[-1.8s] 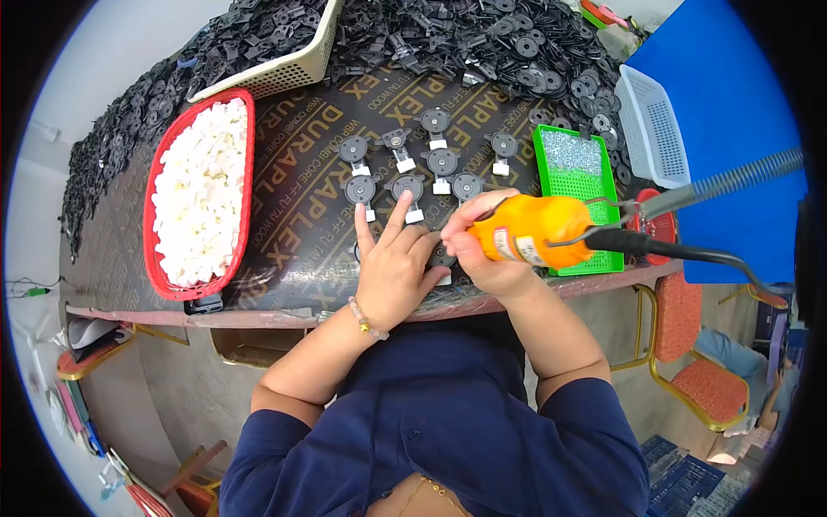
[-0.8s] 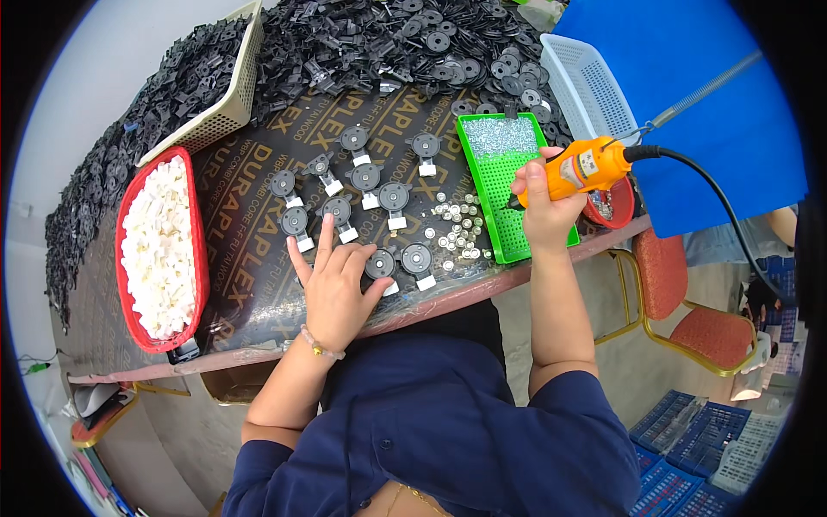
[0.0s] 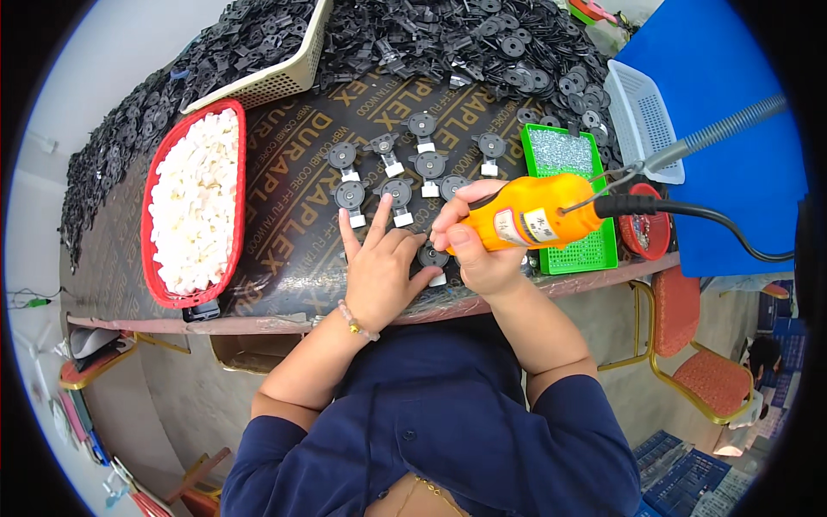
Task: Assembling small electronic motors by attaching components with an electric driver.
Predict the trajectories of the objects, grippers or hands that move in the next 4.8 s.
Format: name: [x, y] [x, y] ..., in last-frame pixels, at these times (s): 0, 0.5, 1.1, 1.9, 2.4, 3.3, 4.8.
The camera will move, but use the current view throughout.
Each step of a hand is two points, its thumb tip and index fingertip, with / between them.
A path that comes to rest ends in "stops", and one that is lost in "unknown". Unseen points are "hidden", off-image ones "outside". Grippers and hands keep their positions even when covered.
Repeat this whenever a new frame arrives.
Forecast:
orange electric screwdriver: [530, 215] [500, 219] [637, 205] [656, 241] [533, 238] [642, 236] [632, 208]
left hand: [433, 271]/[422, 241] [432, 267]/[423, 242] [433, 271]/[422, 241] [430, 272]/[420, 234] [429, 272]/[426, 237] [443, 279]/[437, 230] [349, 314]/[341, 277]
right hand: [446, 233]/[465, 191] [422, 234]/[439, 211] [598, 192]/[610, 181] [614, 220]/[628, 194] [455, 254]/[474, 214] [589, 223]/[603, 188] [599, 194]/[612, 182]

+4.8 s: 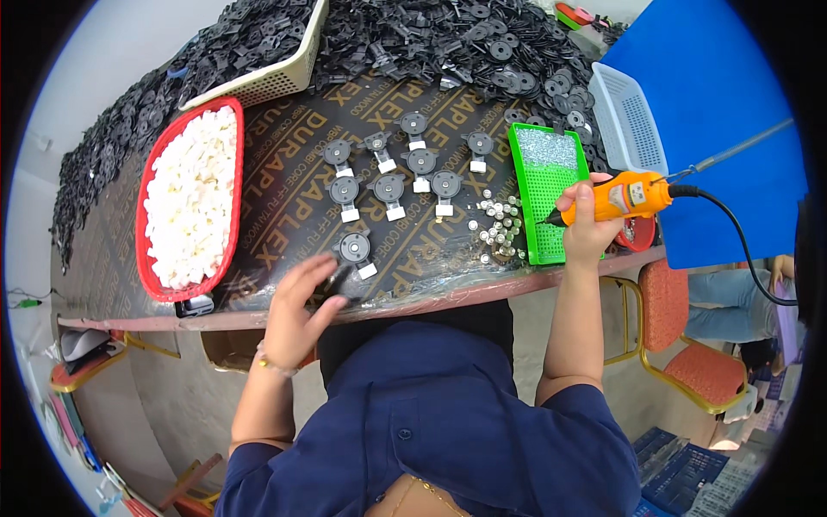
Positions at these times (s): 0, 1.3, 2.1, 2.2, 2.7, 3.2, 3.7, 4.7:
orange electric screwdriver: [616, 199] [493, 210] [520, 232] [520, 232] [529, 241] [534, 235] [506, 210] [524, 232]
black round motor with white tab: [354, 248] [400, 248] stops
left hand: [344, 306]/[336, 269] [407, 270]/[397, 236] [408, 261]/[410, 250] [409, 261]/[411, 250] [410, 272]/[412, 261] [414, 268]/[406, 233] [413, 272]/[403, 236] [412, 264]/[406, 256]
right hand: [584, 187]/[597, 175] [415, 223]/[434, 192] [469, 256]/[469, 199] [471, 257]/[470, 199] [486, 268]/[480, 210] [486, 258]/[484, 205] [432, 223]/[449, 191] [458, 251]/[465, 204]

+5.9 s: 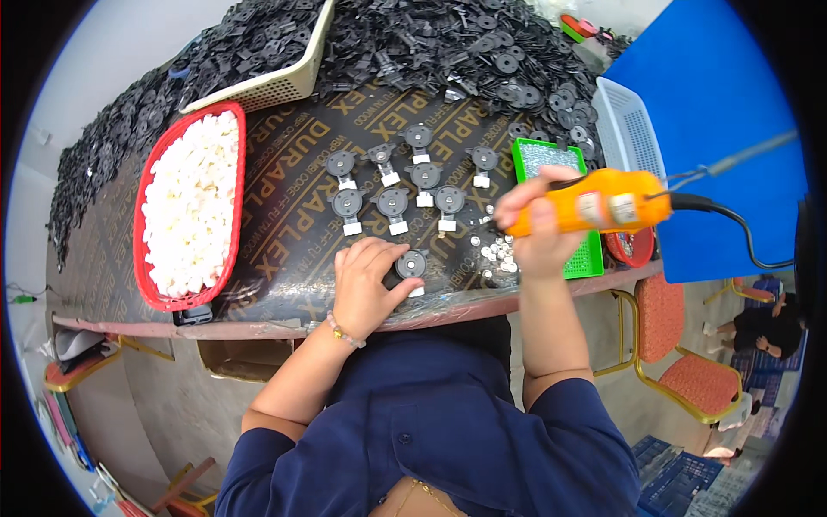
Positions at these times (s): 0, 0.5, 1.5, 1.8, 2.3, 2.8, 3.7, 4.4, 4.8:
orange electric screwdriver: [594, 204] [630, 199] [525, 235] [501, 224] [484, 221] [627, 209] [606, 255] [494, 255] [593, 243]
black round motor with white tab: [411, 265] [410, 263] [414, 264] [414, 264] [414, 265] [413, 262] [412, 263] [410, 265] [348, 336]
left hand: [417, 285]/[405, 250] [418, 284]/[404, 248] [421, 282]/[409, 247] [421, 283]/[409, 247] [422, 282]/[409, 250] [421, 281]/[409, 247] [418, 282]/[407, 246] [415, 279]/[410, 246] [352, 354]/[352, 319]
right hand: [539, 198]/[545, 168] [603, 184]/[612, 179] [449, 249]/[464, 207] [432, 238]/[447, 204] [408, 238]/[424, 206] [599, 194]/[606, 187] [569, 259]/[569, 210] [410, 281]/[423, 243] [590, 272]/[555, 192]

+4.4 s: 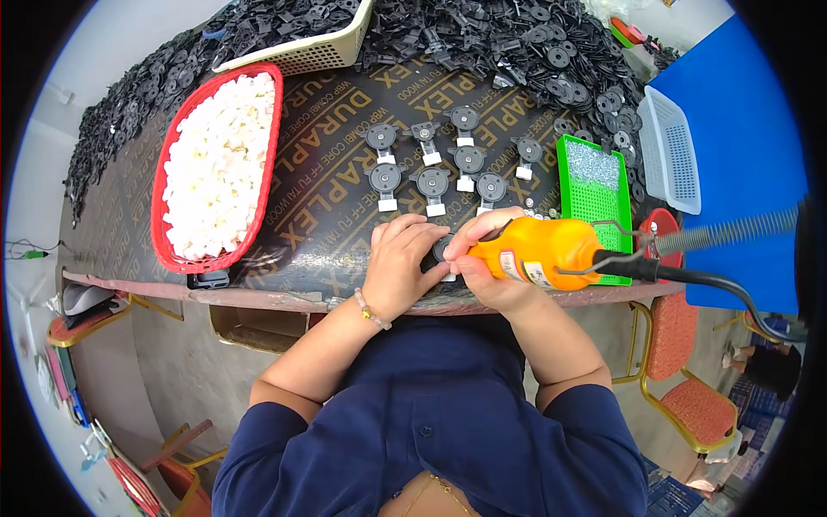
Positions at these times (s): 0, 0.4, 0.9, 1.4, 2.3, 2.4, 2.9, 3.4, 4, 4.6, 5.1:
orange electric screwdriver: [536, 252] [638, 254] [680, 225] [669, 221] [598, 236] [582, 230] [567, 224] [561, 231] [554, 250] [578, 217] [668, 223]
black round motor with white tab: [443, 251] [370, 317] hidden hidden hidden hidden hidden hidden hidden hidden hidden
black round motor with white tab: [384, 178] [384, 178] [384, 178] [381, 196] [460, 245] stops
left hand: [446, 265]/[445, 231] [373, 336]/[377, 300] [346, 266]/[341, 235] [380, 212]/[380, 192] [459, 266]/[461, 228] [459, 266]/[461, 229] unknown
right hand: [447, 268]/[465, 230] [632, 284]/[605, 196] [675, 220]/[671, 198] [666, 219]/[656, 196] [580, 272]/[548, 195] [561, 266]/[533, 191] [545, 256]/[521, 190] [529, 261]/[507, 198] [521, 277]/[504, 209] [570, 241]/[526, 185] [661, 219]/[652, 198]

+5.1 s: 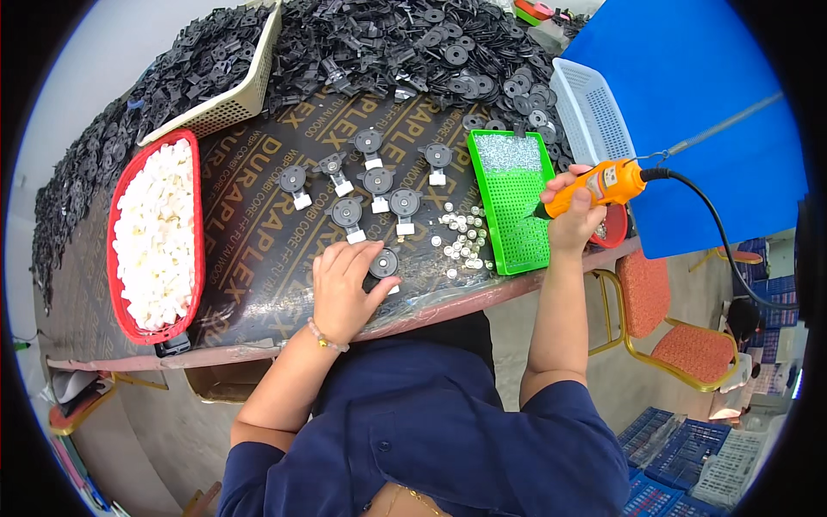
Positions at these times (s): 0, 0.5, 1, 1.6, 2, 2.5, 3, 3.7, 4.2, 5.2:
orange electric screwdriver: [594, 189] [613, 208] [470, 245] [498, 226] [594, 190] [603, 198] [474, 228] [433, 238] [595, 212] [613, 208]
black round motor with white tab: [382, 262] [383, 264] [385, 264] [385, 268] [385, 264] [384, 264] [387, 264] [387, 267] [263, 374] hidden
black round motor with white tab: [346, 212] [346, 212] [346, 212] [346, 212] [346, 212] [346, 212] [346, 212] [346, 212] [346, 212] [355, 242]
left hand: [393, 282]/[381, 247] [395, 284]/[383, 246] [391, 281]/[382, 247] [393, 285]/[381, 250] [397, 284]/[383, 246] [396, 286]/[379, 244] [395, 284]/[380, 247] [394, 282]/[378, 253] [271, 394]/[267, 358] [360, 256]/[355, 228]
right hand: [584, 188]/[572, 168] [614, 209]/[592, 174] [458, 291]/[417, 225] [482, 265]/[430, 208] [581, 188]/[570, 171] [593, 196]/[578, 172] [453, 271]/[415, 204] [401, 278]/[384, 223] [611, 243]/[558, 169] [613, 215]/[594, 176]

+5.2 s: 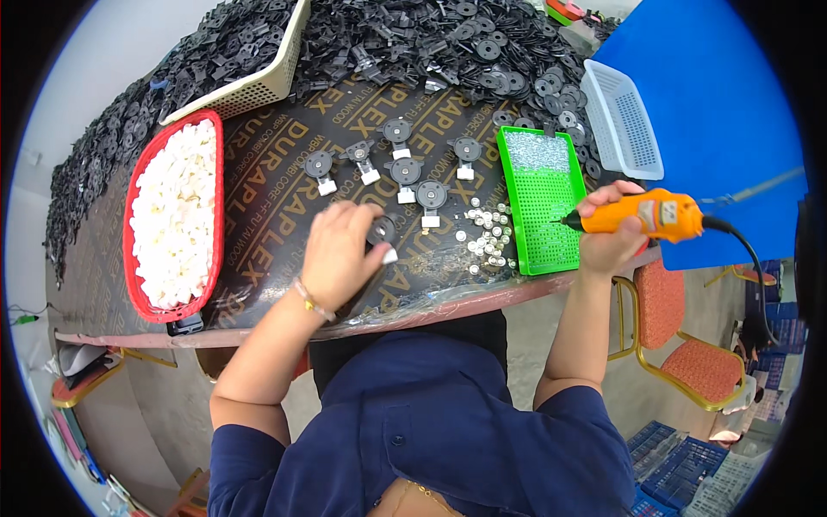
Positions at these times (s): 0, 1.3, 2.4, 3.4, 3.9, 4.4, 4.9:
orange electric screwdriver: [640, 216] [486, 205] [502, 217] [503, 216] [468, 207] [621, 176] [625, 189]
black round motor with white tab: [379, 231] [396, 247] [394, 247] [393, 246] [398, 246] [401, 249] [405, 249]
left hand: [383, 246]/[380, 217] [402, 267]/[395, 232] [405, 260]/[396, 225] [408, 259]/[392, 231] [409, 263]/[394, 229] [412, 268]/[397, 234] [416, 271]/[400, 228]
right hand: [641, 223]/[622, 182] [462, 242]/[432, 181] [493, 249]/[446, 190] [491, 253]/[445, 191] [425, 245]/[415, 194] [619, 190]/[592, 148] [624, 192]/[604, 167]

